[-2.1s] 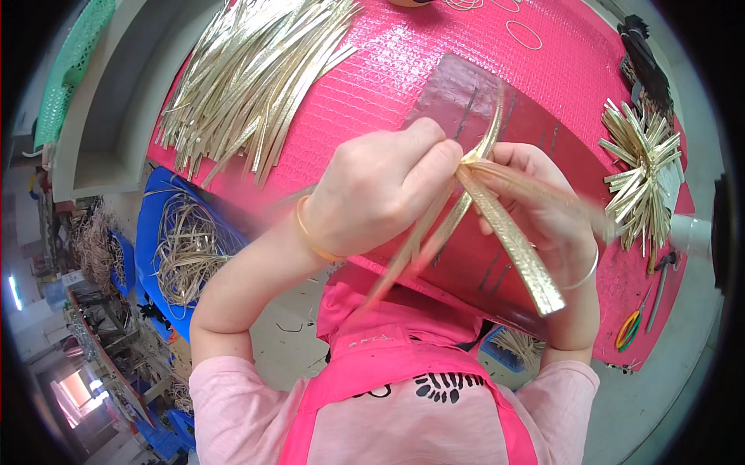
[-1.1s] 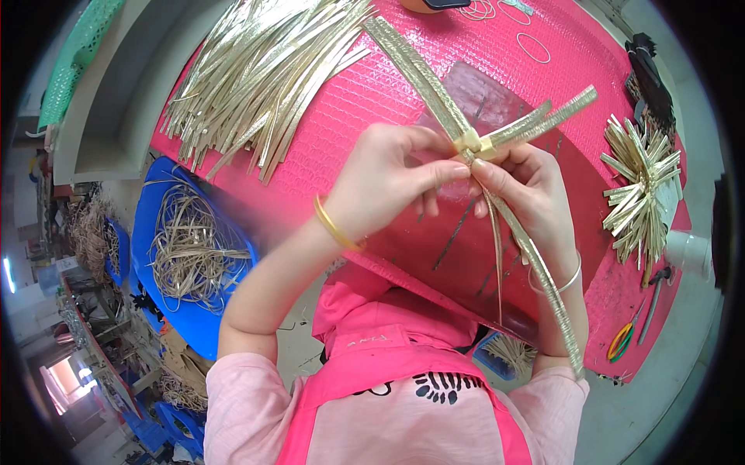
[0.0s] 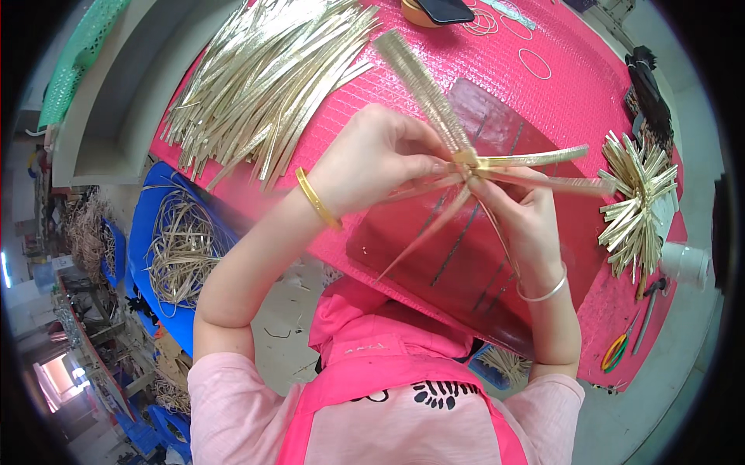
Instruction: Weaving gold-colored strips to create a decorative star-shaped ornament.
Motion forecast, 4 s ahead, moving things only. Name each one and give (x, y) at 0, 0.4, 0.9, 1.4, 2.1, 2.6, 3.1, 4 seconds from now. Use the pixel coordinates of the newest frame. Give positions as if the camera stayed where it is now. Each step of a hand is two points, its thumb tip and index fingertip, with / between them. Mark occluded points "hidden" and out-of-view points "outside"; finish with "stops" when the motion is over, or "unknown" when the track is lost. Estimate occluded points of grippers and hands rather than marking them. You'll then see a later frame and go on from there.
braided gold strip ornament: (469, 167) (466, 160) (472, 127) (472, 152) (463, 161) (452, 163) (462, 141) (476, 172)
left hand: (442, 164)/(449, 156) (445, 174)/(450, 166) (466, 133)/(466, 149) (469, 174)/(464, 174) (430, 169)/(433, 162) (439, 184)/(438, 171) (459, 153)/(456, 154) (461, 206)/(462, 203)
right hand: (473, 183)/(468, 168) (474, 174)/(466, 169) (477, 150)/(479, 133) (495, 167)/(483, 161) (463, 180)/(458, 170) (455, 182)/(449, 178) (464, 163)/(462, 152) (489, 150)/(470, 169)

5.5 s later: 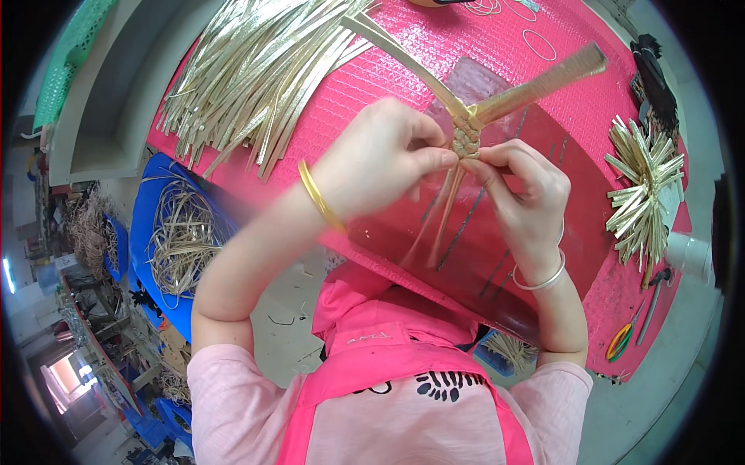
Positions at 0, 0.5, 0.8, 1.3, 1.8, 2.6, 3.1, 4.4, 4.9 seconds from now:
braided gold strip ornament: (466, 136) (482, 133) (471, 148) (467, 140) (464, 153) (518, 214) (506, 146) (519, 206) (500, 190)
roll of yellow tape: (557, 225) (557, 225) (557, 225) (557, 225) (532, 227) (569, 230) (559, 229) (543, 251) (547, 248)
left hand: (447, 168)/(439, 164) (480, 154)/(482, 158) (465, 172)/(459, 185) (464, 170)/(466, 177) (453, 186)/(454, 193) (496, 246)/(497, 245) (502, 173)/(503, 172) (479, 198)/(492, 186) (488, 217)/(494, 193)
right hand: (475, 161)/(477, 149) (489, 154)/(481, 141) (479, 167)/(472, 160) (482, 158)/(480, 167) (525, 218)/(540, 217) (515, 212)/(526, 202) (509, 199)/(513, 202) (504, 223)/(507, 196) (493, 202)/(502, 192)

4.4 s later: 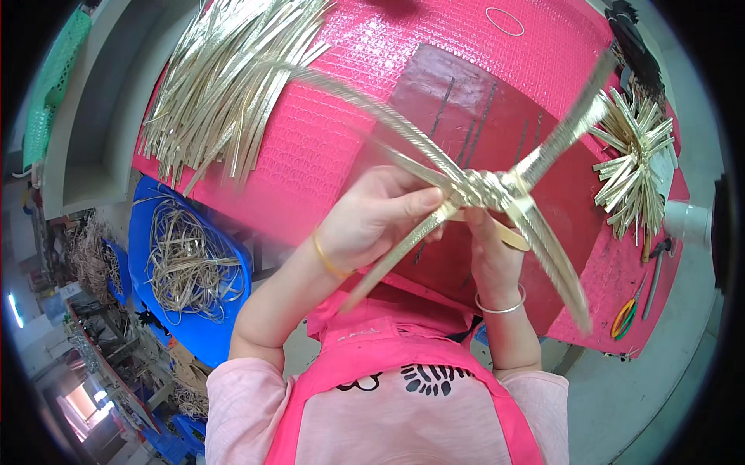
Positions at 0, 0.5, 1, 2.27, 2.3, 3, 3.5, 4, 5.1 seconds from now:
braided gold strip ornament: (484, 189) (464, 177) (389, 138) (448, 170) (450, 169) (438, 183) (435, 179) (466, 190) (446, 155)
roll of yellow tape: (510, 236) (516, 231) (515, 209) (521, 238) (521, 234) (506, 220) (502, 216) (502, 243) (494, 223)
left hand: (437, 187)/(454, 173) (452, 205)/(456, 179) (416, 166)/(432, 154) (432, 191)/(445, 192) (432, 190)/(445, 191) (425, 200)/(443, 194) (423, 200)/(442, 194) (426, 195)/(446, 194) (413, 197)/(417, 171)
right hand: (471, 210)/(473, 181) (459, 188)/(468, 177) (489, 159)/(482, 156) (479, 219)/(465, 216) (477, 216)/(464, 212) (453, 203)/(463, 170) (438, 198)/(456, 173) (458, 216)/(463, 202) (430, 190)/(443, 190)

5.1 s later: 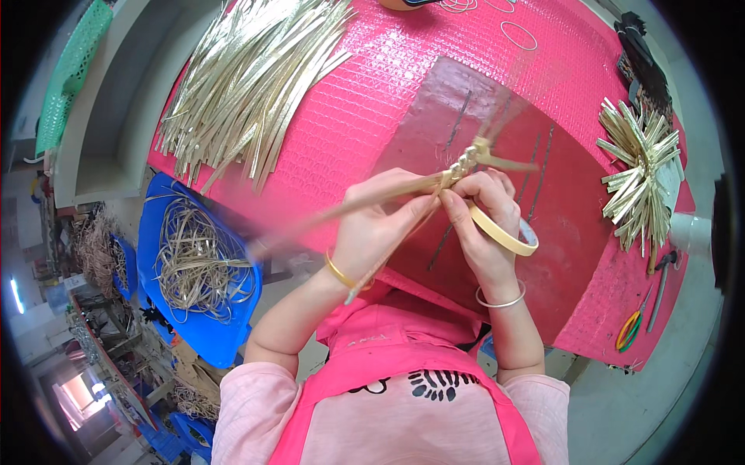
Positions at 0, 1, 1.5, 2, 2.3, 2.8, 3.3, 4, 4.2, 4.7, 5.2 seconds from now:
braided gold strip ornament: (464, 163) (574, 177) (643, 168) stops
taped bundle of gold strips: hidden hidden (289, 92) (439, 161) (462, 177) (459, 174) (464, 169) (488, 129) (465, 142) (467, 143) (462, 125)
taped bundle of gold strips: hidden hidden hidden (291, 61) (359, 75) (362, 77) (387, 112) (429, 125) (437, 132) (445, 139) (443, 122)
left hand: (430, 203)/(434, 178) (529, 220)/(535, 205) (302, 89)/(296, 84) (311, 52)/(301, 53) (356, 78)/(357, 76) (365, 71)/(394, 86) (391, 112)/(394, 100) (433, 127)/(436, 120) (441, 129)/(441, 127) (447, 141)/(444, 134) (419, 142)/(431, 120)
right hand: (446, 197)/(458, 197) (549, 224)/(553, 199) (581, 169)/(574, 152) (434, 157)/(432, 162) (464, 178)/(457, 172) (464, 176)/(460, 170) (468, 170)/(462, 163) (489, 135)/(488, 125) (475, 148)/(464, 140) (475, 154)/(467, 142) (470, 130)/(449, 120)

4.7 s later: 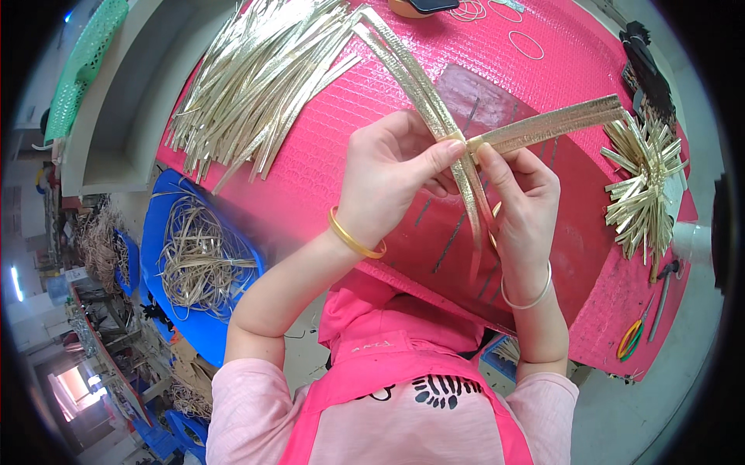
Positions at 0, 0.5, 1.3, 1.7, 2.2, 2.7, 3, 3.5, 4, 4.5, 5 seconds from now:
taped bundle of gold strips: (475, 146) (471, 128) (454, 126) (464, 110) (471, 144) (463, 146) (461, 150) (455, 140) (461, 124) (468, 138) (464, 142)
taped bundle of gold strips: (454, 142) (453, 125) (437, 128) (445, 107) (453, 141) (447, 144) (445, 150) (438, 139) (446, 127) (460, 139) (452, 143)
left hand: (455, 144)/(452, 137) (429, 144)/(441, 122) (433, 140)/(424, 138) (450, 118)/(447, 134) (454, 163)/(447, 165) (441, 157)/(439, 155) (421, 156)/(423, 149) (425, 163)/(424, 151) (450, 142)/(448, 139) (460, 171)/(459, 172) (436, 153)/(436, 140)
right hand: (483, 156)/(475, 145) (478, 133)/(458, 123) (454, 144)/(452, 136) (463, 137)/(465, 141) (468, 160)/(460, 152) (458, 150)/(455, 140) (456, 169)/(452, 161) (453, 161)/(448, 147) (465, 147)/(456, 134) (481, 128)/(462, 135) (457, 160)/(449, 156)

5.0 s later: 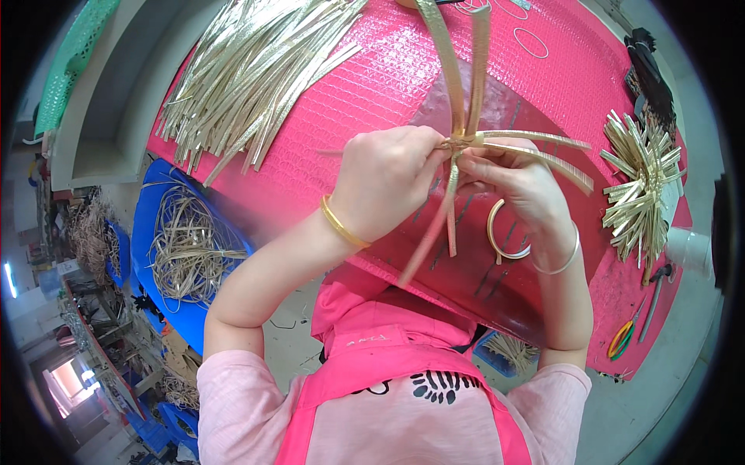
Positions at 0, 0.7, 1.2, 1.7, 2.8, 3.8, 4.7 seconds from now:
taped bundle of gold strips: (470, 141) (459, 127) (455, 128) (471, 125) (462, 128) (456, 127) (476, 139)
taped bundle of gold strips: (458, 141) (446, 127) (444, 128) (460, 125) (450, 129) (448, 129) (469, 138)
left hand: (441, 150)/(442, 137) (426, 153)/(431, 138) (444, 146)/(439, 158) (461, 147)/(451, 150) (439, 156)/(440, 155) (440, 152)/(433, 159) (469, 181)/(465, 187)
right hand: (462, 158)/(453, 153) (465, 156)/(452, 156) (460, 147)/(466, 137) (480, 142)/(471, 139) (454, 159)/(451, 145) (465, 160)/(470, 153) (479, 134)/(474, 140)

